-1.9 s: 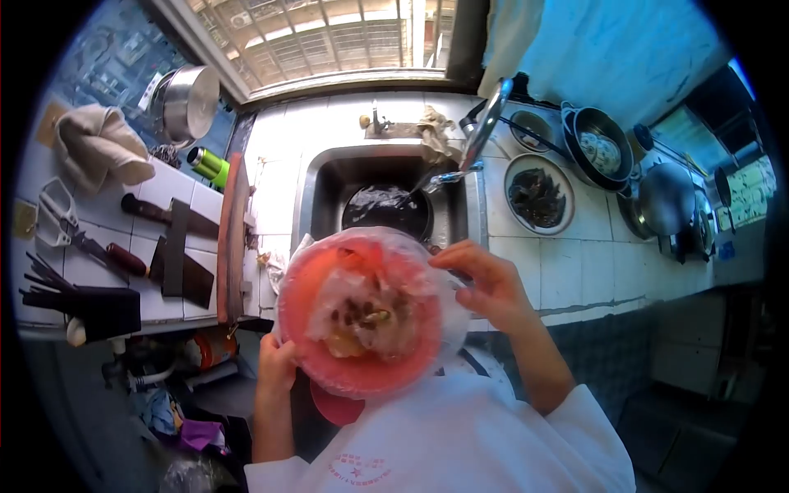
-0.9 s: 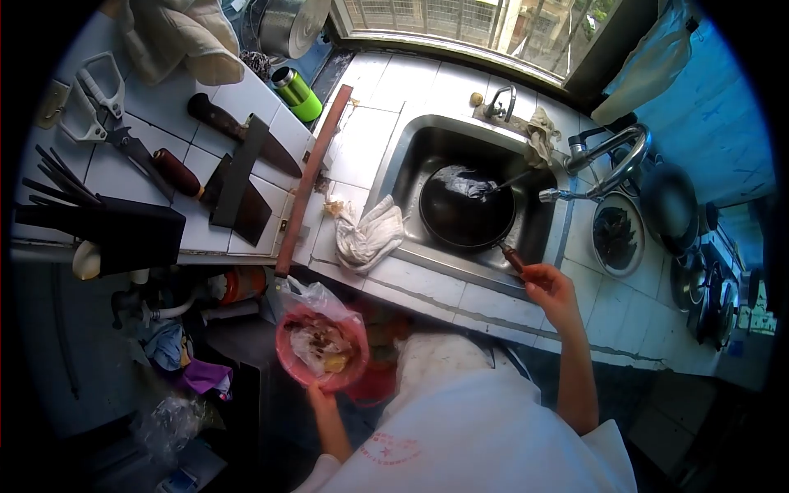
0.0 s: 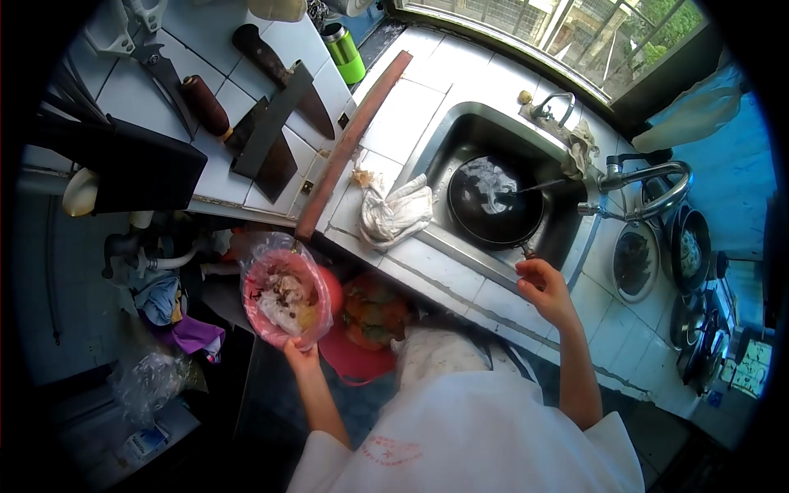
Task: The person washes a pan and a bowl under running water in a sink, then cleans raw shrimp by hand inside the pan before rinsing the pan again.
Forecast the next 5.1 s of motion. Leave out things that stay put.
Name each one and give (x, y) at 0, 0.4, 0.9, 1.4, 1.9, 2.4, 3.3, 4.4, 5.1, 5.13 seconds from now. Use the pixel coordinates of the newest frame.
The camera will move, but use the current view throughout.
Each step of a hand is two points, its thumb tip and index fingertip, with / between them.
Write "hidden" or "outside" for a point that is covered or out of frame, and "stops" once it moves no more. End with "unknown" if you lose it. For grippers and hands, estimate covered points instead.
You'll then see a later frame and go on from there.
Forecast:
pink waste basket lined with a plastic bag: (288, 297) (271, 271) (296, 269) stops
black pan with wooden handle: (496, 203) (496, 203) (496, 203) (496, 203) (496, 201) (496, 201) (497, 201) (520, 185) (502, 179) (500, 178)
beige dishcloth: (578, 150) (578, 150) (578, 150) (578, 150) (578, 150) (577, 143) (508, 217) (512, 213) (503, 211) (500, 210)
left hand: (295, 338)/(294, 323) (278, 298)/(282, 292) (447, 268)/(442, 254) (487, 202)/(482, 196) (493, 204)/(492, 205) (516, 217)/(511, 209) (513, 238)/(515, 235) (510, 236)/(504, 237) (500, 277)/(490, 263) (499, 278)/(490, 264)
right hand: (519, 283)/(519, 269) (546, 283)/(548, 270) (510, 196)/(505, 184) (502, 197)/(506, 195) (517, 197)/(520, 187) (569, 154)/(577, 152) (513, 196)/(515, 192) (505, 220)/(507, 226) (471, 216)/(473, 210) (470, 215)/(472, 210)

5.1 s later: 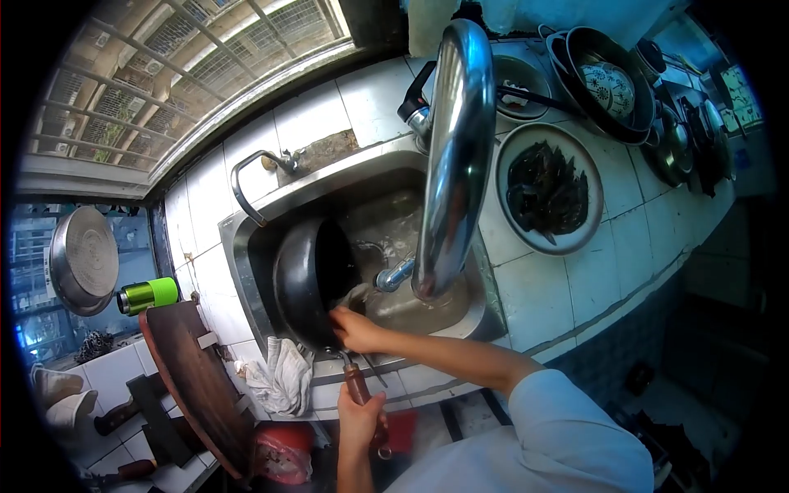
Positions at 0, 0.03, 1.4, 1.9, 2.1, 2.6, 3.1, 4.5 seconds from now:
black pan with wooden handle: (316, 281) (313, 282) (370, 257) stops
black ladle with long handle: (371, 367) (371, 367) (371, 367) (371, 367) (371, 367) (371, 367) (371, 367) (283, 349)
beige dishcloth: (353, 298) (349, 302) (392, 266) (399, 252) stops
left hand: (385, 394)/(366, 389) (384, 396)/(366, 391) (349, 376)/(344, 362) (322, 333)/(317, 325) (368, 271)/(369, 257) (356, 259)/(376, 248) (373, 260)/(384, 258) (362, 333)/(361, 320)
right hand: (332, 332)/(330, 322) (330, 333)/(329, 324) (378, 266)/(386, 255) (419, 54)/(409, 67) (435, 57)/(427, 64) (364, 257)/(372, 241) (378, 263)/(393, 249) (357, 243)/(362, 238)

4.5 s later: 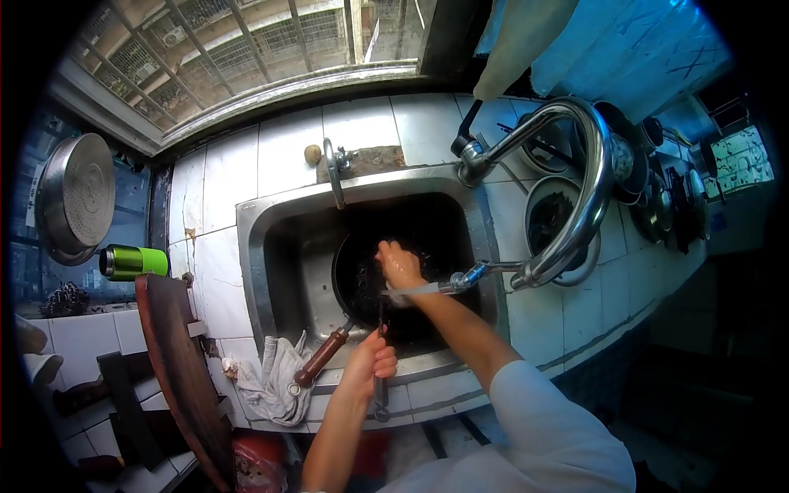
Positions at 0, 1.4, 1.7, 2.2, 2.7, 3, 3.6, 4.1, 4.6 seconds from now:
black ladle with long handle: (381, 330) (386, 290) (459, 316) (526, 318) (578, 306) (632, 239) (637, 220) (640, 242) (640, 242)
beige dishcloth: (420, 270) (420, 270) (420, 270) (420, 270) (420, 270) (420, 270) (420, 270) (412, 269) (381, 241)
left hand: (386, 341)/(385, 328) (370, 279)/(391, 283) (361, 262)/(386, 261) (407, 281)/(409, 282) (392, 297)/(396, 298) (394, 300)/(398, 296) (388, 302)/(394, 302) (369, 304)/(363, 285) (356, 325)/(343, 327)
right hand: (379, 255)/(384, 252) (375, 256)/(380, 264) (384, 267)/(392, 273) (494, 320)/(490, 315) (584, 318)/(583, 306) (633, 245)/(633, 234) (640, 226)/(645, 219) (417, 306)/(412, 289) (349, 239)/(363, 228)

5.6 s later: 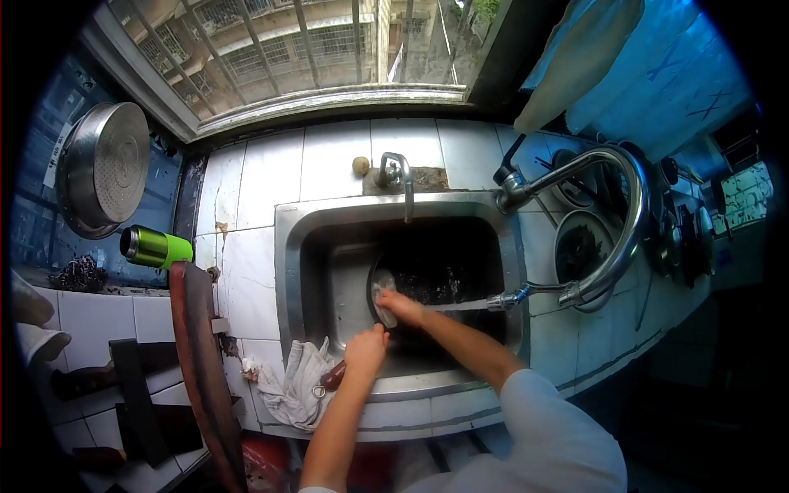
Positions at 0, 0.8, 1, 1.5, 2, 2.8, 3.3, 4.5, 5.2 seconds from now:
black pan with wooden handle: (428, 291) (427, 293) (427, 292) (422, 296) (400, 314) (410, 296) (427, 291) (417, 292) (427, 302)
beige dishcloth: (383, 296) (384, 297) (419, 327) (401, 335) hidden hidden (388, 319) (312, 273) (311, 327)
left hand: (388, 335)/(376, 335) (388, 334)/(377, 334) (388, 334)/(376, 333) (373, 344)/(373, 339) (418, 302)/(416, 304) (380, 309)/(374, 308) (376, 349)/(368, 340) (345, 308)/(335, 311) (341, 345)/(324, 324)
right hand: (376, 302)/(370, 300) (382, 316)/(379, 311) (428, 337)/(428, 335) (408, 350)/(400, 347) (395, 331)/(386, 319) (389, 355)/(378, 337) (396, 326)/(399, 304) (292, 274)/(307, 283) (231, 299)/(273, 295)

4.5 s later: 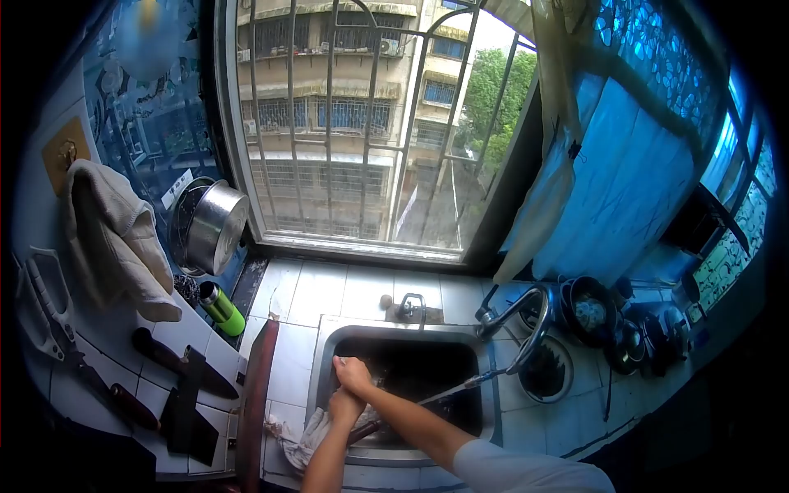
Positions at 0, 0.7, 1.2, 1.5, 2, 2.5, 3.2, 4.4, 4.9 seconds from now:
black pan with wooden handle: (413, 397) (421, 407) (427, 402) (431, 393) stops
beige dishcloth: (340, 366) (358, 378) (267, 352) (277, 359) stops
wide white bowl with brown rim: (544, 369) (544, 369) (544, 369) (544, 369) (541, 372) (453, 398) (403, 380) (429, 401) (433, 396)
pile of dark raw shrimp: (542, 371) (542, 371) (542, 371) (542, 371) (538, 374) (451, 402) (424, 392) hidden hidden
left hand: (365, 390)/(354, 394) (359, 413)/(346, 400) (374, 406)/(372, 398) (402, 413)/(403, 408) (440, 399)/(440, 398) (422, 403)/(422, 405) (408, 388)/(400, 377) (449, 399)/(446, 373) (443, 398)/(438, 374)
right hand: (333, 359)/(339, 369) (345, 336)/(354, 346) (293, 381)/(294, 372) (496, 414)/(499, 415) (552, 399)/(551, 392) (489, 405)/(483, 399) (420, 379)/(412, 383) (457, 416)/(451, 406) (458, 420)/(454, 407)

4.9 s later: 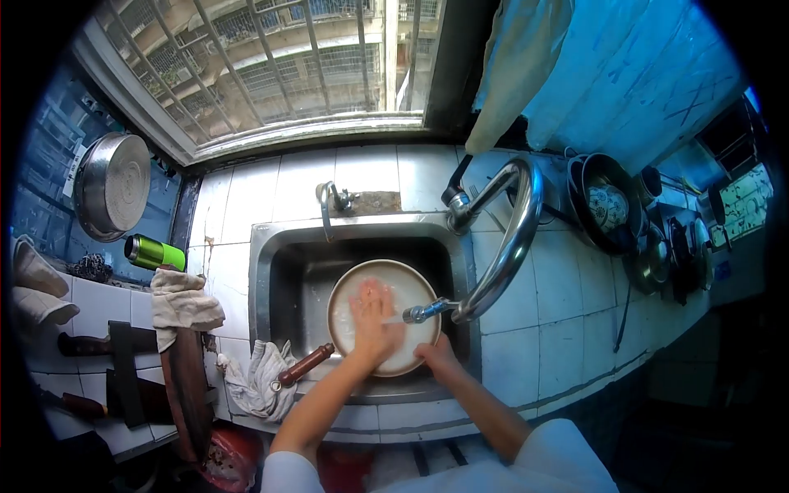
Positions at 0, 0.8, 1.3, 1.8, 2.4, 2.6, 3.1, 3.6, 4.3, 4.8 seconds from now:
black pan with wooden handle: (338, 346) (338, 346) (338, 346) (338, 346) (338, 346) (338, 346) (338, 346) (338, 346) (365, 306) (379, 306)
wide white bowl with brown rim: (383, 318) (391, 313) (387, 312) (342, 301) (306, 362) (362, 397) (535, 332) (556, 318) (535, 317) (535, 317)
left hand: (399, 319)/(388, 287) (427, 328)/(429, 296) (353, 327)/(355, 329) (327, 340)/(315, 321) (287, 415)/(273, 389) (325, 437)/(323, 421) (497, 359)/(499, 351) (519, 344)/(511, 340) (355, 345)/(353, 338) (362, 334)/(359, 326)
right hand: (416, 352)/(414, 330) (425, 349)/(424, 330) (429, 344)/(423, 326) (348, 302)/(355, 301) (334, 340)/(333, 320) (402, 368)/(398, 355) (565, 325)/(566, 319) (586, 307)/(594, 298) (365, 312)/(368, 287) (369, 311)/(371, 299)

